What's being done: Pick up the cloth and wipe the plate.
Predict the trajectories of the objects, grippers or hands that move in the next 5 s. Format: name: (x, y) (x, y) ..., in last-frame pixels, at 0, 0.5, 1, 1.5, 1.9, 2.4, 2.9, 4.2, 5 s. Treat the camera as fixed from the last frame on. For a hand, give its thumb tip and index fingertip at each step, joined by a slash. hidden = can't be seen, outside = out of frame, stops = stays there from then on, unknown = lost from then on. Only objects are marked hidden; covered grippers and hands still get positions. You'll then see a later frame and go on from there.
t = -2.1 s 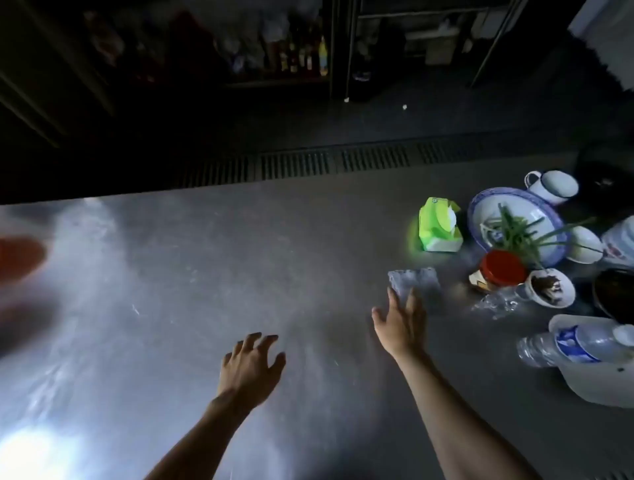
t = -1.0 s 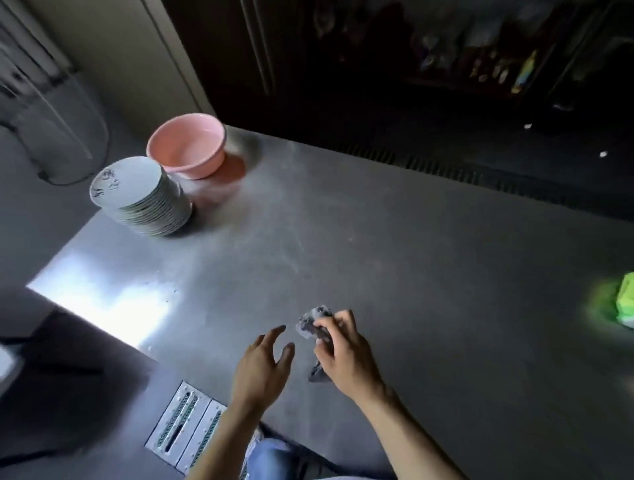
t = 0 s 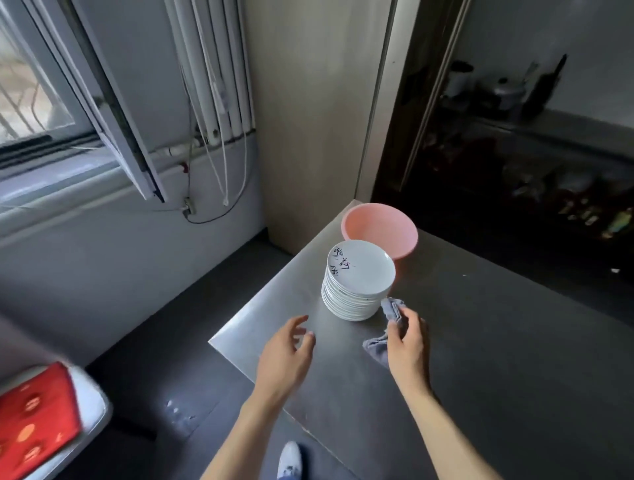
gray cloth: (387, 329) (378, 286) (366, 285) (368, 285) (377, 286) (449, 320) (422, 369) (402, 359) (424, 364)
white plate with calligraphy: (361, 267) (360, 267) (360, 269) (361, 269) (359, 267) (430, 330) (423, 392) (417, 389) (407, 388)
left hand: (310, 329)/(309, 314) (330, 271)/(335, 255) (327, 254)/(333, 260) (333, 251)/(336, 252) (336, 249)/(338, 245) (403, 315)/(413, 300) (397, 369)/(407, 355) (391, 367)/(399, 355) (381, 376)/(386, 362)
right hand: (393, 321)/(395, 304) (387, 287)/(391, 273) (377, 286)/(383, 280) (377, 288)/(381, 279) (382, 287)/(385, 278) (446, 328)/(451, 314) (414, 393)/(419, 373) (402, 383)/(405, 360) (406, 393)/(422, 366)

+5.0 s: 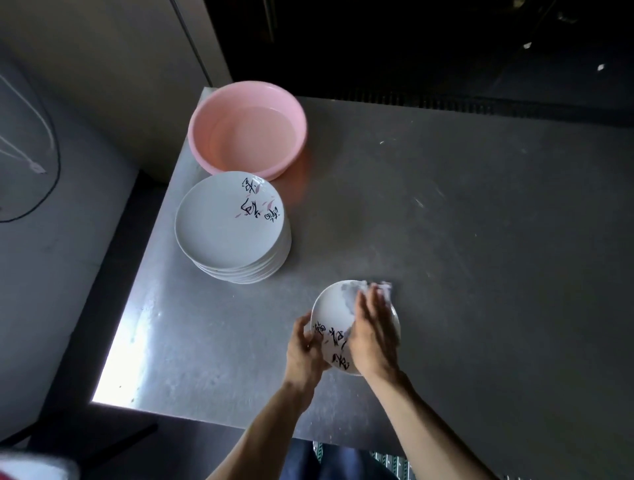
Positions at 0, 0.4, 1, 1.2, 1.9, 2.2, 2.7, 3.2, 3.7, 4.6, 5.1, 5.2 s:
gray cloth: (363, 294) (349, 294) (335, 296) (326, 302) (331, 294) (356, 294) (342, 292) (316, 311) (339, 298) (344, 290) (393, 281) (399, 287)
white plate with calligraphy: (354, 327) (361, 323) (354, 317) (354, 321) (349, 325) (353, 331) (352, 327) (359, 332) (354, 332) (343, 318) (366, 298) (366, 298)
left hand: (319, 335)/(319, 315) (328, 338)/(326, 327) (333, 341)/(333, 319) (327, 326)/(320, 328) (324, 331)/(319, 328) (326, 335)/(322, 309) (327, 337)/(323, 328) (326, 341)/(335, 323) (321, 337)/(318, 320) (318, 337)/(322, 299) (360, 341)/(370, 302) (370, 344)/(370, 307)
right hand: (355, 328)/(363, 289) (351, 325)/(347, 289) (340, 321)/(338, 296) (337, 327)/(331, 299) (335, 311)/(335, 282) (353, 313)/(360, 294) (348, 316)/(345, 283) (334, 330)/(322, 308) (346, 318)/(344, 293) (346, 321)/(345, 285) (367, 288)/(369, 294) (378, 297)/(380, 291)

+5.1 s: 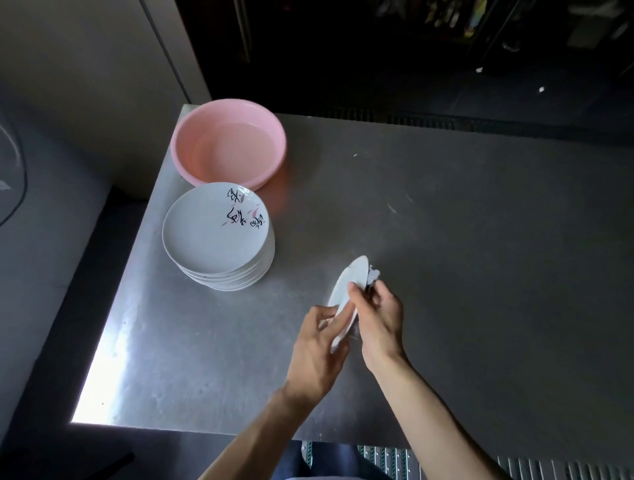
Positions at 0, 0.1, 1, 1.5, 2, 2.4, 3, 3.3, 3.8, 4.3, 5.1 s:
gray cloth: (371, 277) (378, 283) (377, 289) (328, 333) (328, 302) (329, 305) (319, 315) (306, 292) (304, 306) (314, 298) (308, 291)
white plate with calligraphy: (348, 295) (348, 295) (332, 319) (331, 314) (333, 314) (335, 312) (332, 309) (335, 307) (336, 325) (327, 332) (324, 326)
left hand: (344, 336)/(351, 298) (354, 338)/(352, 303) (297, 324)/(307, 318) (299, 318)/(308, 317) (304, 314)/(312, 312) (302, 316)/(311, 312) (303, 317)/(310, 311) (310, 312)/(317, 302) (308, 334)/(318, 327) (305, 320)/(317, 314) (307, 324)/(314, 314)
right hand: (348, 285)/(350, 291) (359, 293)/(360, 288) (371, 295)/(374, 297) (325, 356)/(312, 337) (329, 305)/(343, 279) (320, 347)/(308, 312) (324, 334)/(325, 298) (311, 305)/(315, 280) (311, 327)/(298, 304) (325, 305)/(318, 289) (319, 298)/(311, 286)

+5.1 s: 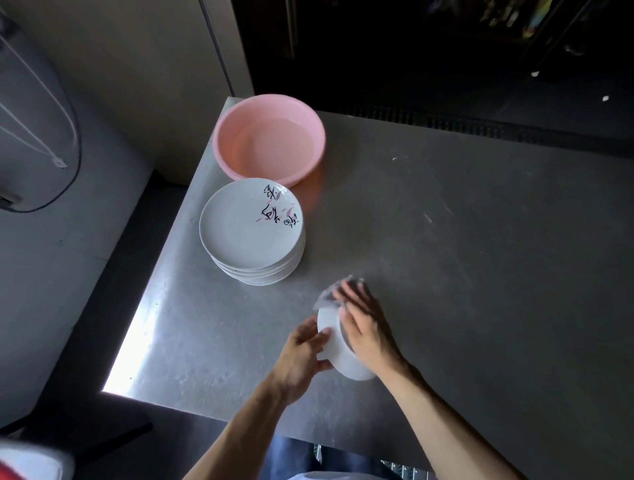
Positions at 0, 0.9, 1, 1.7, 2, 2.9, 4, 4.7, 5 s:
gray cloth: (334, 295) (345, 290) (320, 307) (327, 296) (361, 288) (315, 304) (321, 303) (354, 292) (399, 295)
white plate with calligraphy: (348, 334) (346, 333) (349, 335) (347, 334) (344, 326) (347, 335) (341, 332) (347, 299) (363, 289)
left hand: (331, 329)/(339, 319) (333, 331)/(342, 316) (335, 332)/(344, 323) (334, 332)/(341, 321) (327, 339)/(330, 321) (323, 330)/(335, 320) (331, 330)/(332, 322) (341, 310)/(345, 289) (377, 333)/(386, 310)
right hand: (345, 304)/(337, 291) (358, 298)/(352, 288) (331, 322)/(320, 303) (336, 314)/(326, 296) (368, 295)/(362, 287) (330, 316)/(321, 295) (332, 314)/(325, 296) (354, 310)/(351, 297) (385, 292)/(380, 293)

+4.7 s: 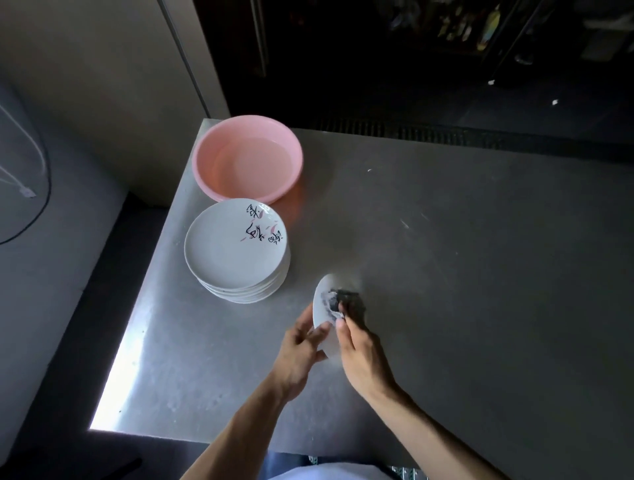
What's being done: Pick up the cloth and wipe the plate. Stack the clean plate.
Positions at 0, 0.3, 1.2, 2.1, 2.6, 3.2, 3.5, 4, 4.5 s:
gray cloth: (341, 302) (384, 301) (367, 303) (363, 306) (366, 315) (307, 262) (294, 227) (289, 222) (311, 227)
white plate with calligraphy: (335, 309) (349, 298) (343, 327) (350, 306) (371, 279) stops
white plate with calligraphy: (236, 243) (236, 243) (236, 243) (236, 243) (236, 243) (236, 243) (236, 243) (234, 245) (255, 236)
left hand: (329, 320)/(332, 300) (366, 339)/(372, 316) (317, 322)/(323, 322) (327, 310)/(323, 304) (340, 294)/(340, 281) (244, 271)/(258, 250) (181, 259)/(182, 250) (182, 255)/(197, 253) (205, 243)/(204, 232)
right hand: (342, 319)/(338, 306) (370, 299)/(365, 301) (373, 311)/(373, 297) (375, 307)/(372, 320) (374, 313)/(370, 326) (316, 255)/(314, 257) (298, 229)/(291, 236) (294, 225)/(289, 242) (319, 224)/(308, 236)

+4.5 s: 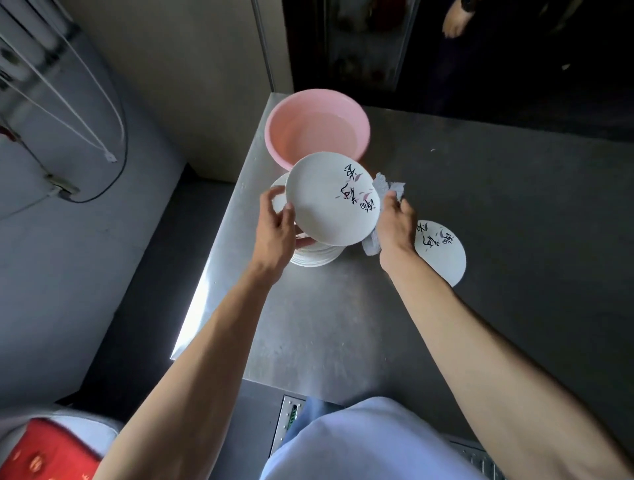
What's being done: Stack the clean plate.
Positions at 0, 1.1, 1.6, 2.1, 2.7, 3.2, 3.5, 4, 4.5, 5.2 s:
gray cloth: (384, 196) (398, 330) (396, 321) (409, 316) (384, 311) (403, 310) (383, 313) (398, 315) (367, 319) (376, 321)
white plate with calligraphy: (333, 199) (402, 342) (399, 338) (405, 338) (401, 336) (391, 338) (395, 341) (395, 347) (400, 347) (397, 353)
left hand: (289, 201)/(287, 192) (362, 329)/(367, 310) (361, 330)/(364, 310) (370, 345)/(377, 317) (367, 336)/(376, 314) (366, 342)/(366, 316) (364, 345)/(373, 322) (371, 349)/(372, 322) (370, 343)/(363, 337) (369, 348)/(363, 344)
right hand: (393, 193)/(380, 204) (382, 352)/(379, 337) (381, 338)/(379, 319) (398, 318)/(406, 304) (387, 329)/(384, 310) (393, 318)/(401, 305) (382, 328)/(380, 312) (392, 324)/(404, 311) (370, 334)/(371, 315) (377, 335)/(377, 318)

